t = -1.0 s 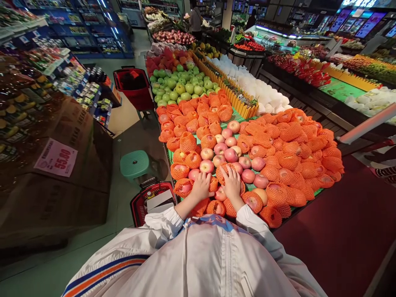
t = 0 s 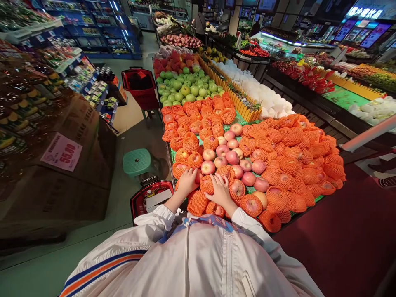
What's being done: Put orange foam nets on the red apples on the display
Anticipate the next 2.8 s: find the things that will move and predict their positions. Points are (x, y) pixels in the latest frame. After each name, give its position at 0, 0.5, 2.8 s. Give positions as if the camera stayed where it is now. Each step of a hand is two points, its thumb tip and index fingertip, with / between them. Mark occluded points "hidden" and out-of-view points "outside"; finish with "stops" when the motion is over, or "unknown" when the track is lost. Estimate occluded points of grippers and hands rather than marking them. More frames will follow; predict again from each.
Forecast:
red apple: (197, 176) (196, 176) (206, 189)
left hand: (198, 182)/(198, 170) (197, 183)/(194, 170) (198, 183)/(211, 188)
right hand: (206, 192)/(209, 175) (207, 193)/(211, 177) (259, 160)/(262, 158)

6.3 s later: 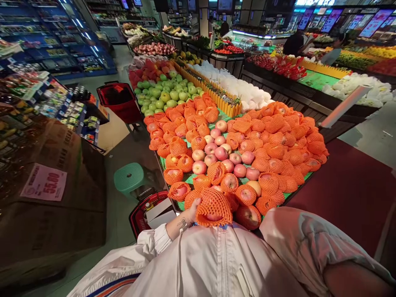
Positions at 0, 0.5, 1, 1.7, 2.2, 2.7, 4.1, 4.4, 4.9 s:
red apple: hidden (214, 211) (213, 199) (215, 200) (222, 201) (224, 203) (230, 200) (229, 201) (228, 203)
orange foam net: hidden (213, 205) (212, 197) (215, 198) (222, 199) (224, 202) (229, 201) stops
red apple: (199, 167) (199, 167) (199, 167) (199, 167) (199, 167) (199, 167) (201, 167) (201, 166) (191, 162)

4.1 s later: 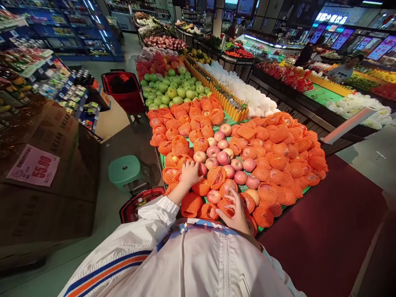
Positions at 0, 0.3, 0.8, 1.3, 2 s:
red apple: (202, 169) (202, 168) (193, 163) (167, 167) (146, 175)
left hand: (202, 175)/(199, 165) (205, 175)/(199, 166) (196, 167)/(190, 159) (154, 167)/(166, 162) (130, 177)/(147, 167)
right hand: (219, 209)/(230, 188) (219, 204)/(227, 185) (215, 188)/(211, 169) (214, 186)/(212, 169) (203, 179)/(192, 164)

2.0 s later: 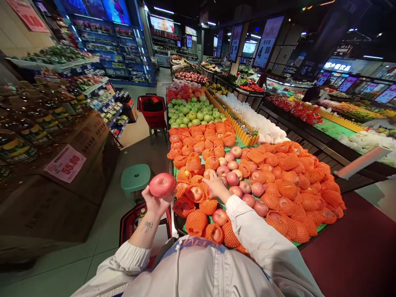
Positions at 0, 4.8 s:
red apple: (162, 185) (184, 293)
right hand: (211, 198)/(202, 181) outside/(188, 266)

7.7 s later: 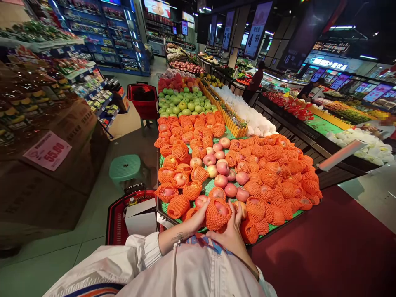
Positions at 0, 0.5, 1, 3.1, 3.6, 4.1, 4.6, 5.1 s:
red apple: (218, 214) (227, 238) (227, 238) hidden hidden hidden hidden hidden
orange foam net: (217, 216) (226, 240) (226, 240) hidden hidden hidden hidden hidden
left hand: (213, 199)/(224, 203) (194, 216)/(202, 208) (117, 261)/(136, 246) outside unknown
right hand: (208, 229)/(227, 202) (253, 170)/(268, 167) (225, 156)/(237, 140) unknown

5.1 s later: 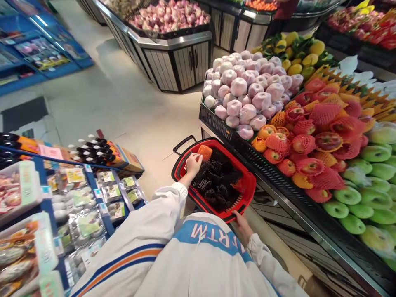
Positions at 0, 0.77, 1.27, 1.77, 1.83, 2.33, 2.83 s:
red shopping basket with foam nets: (215, 180) (212, 175) (212, 176) (210, 172) stops
black foam nets: (217, 181) (217, 181) (205, 168) (210, 181) (210, 180) (214, 180) (215, 180)
left hand: (201, 156)/(201, 156) (174, 162)/(173, 168) (179, 170)/(176, 170) stops
right hand: (231, 208)/(234, 209) (227, 203)/(230, 204) (209, 172)/(217, 162) (205, 182)/(208, 177) (204, 180)/(207, 175) (193, 176)/(200, 168) (203, 173)/(207, 178)

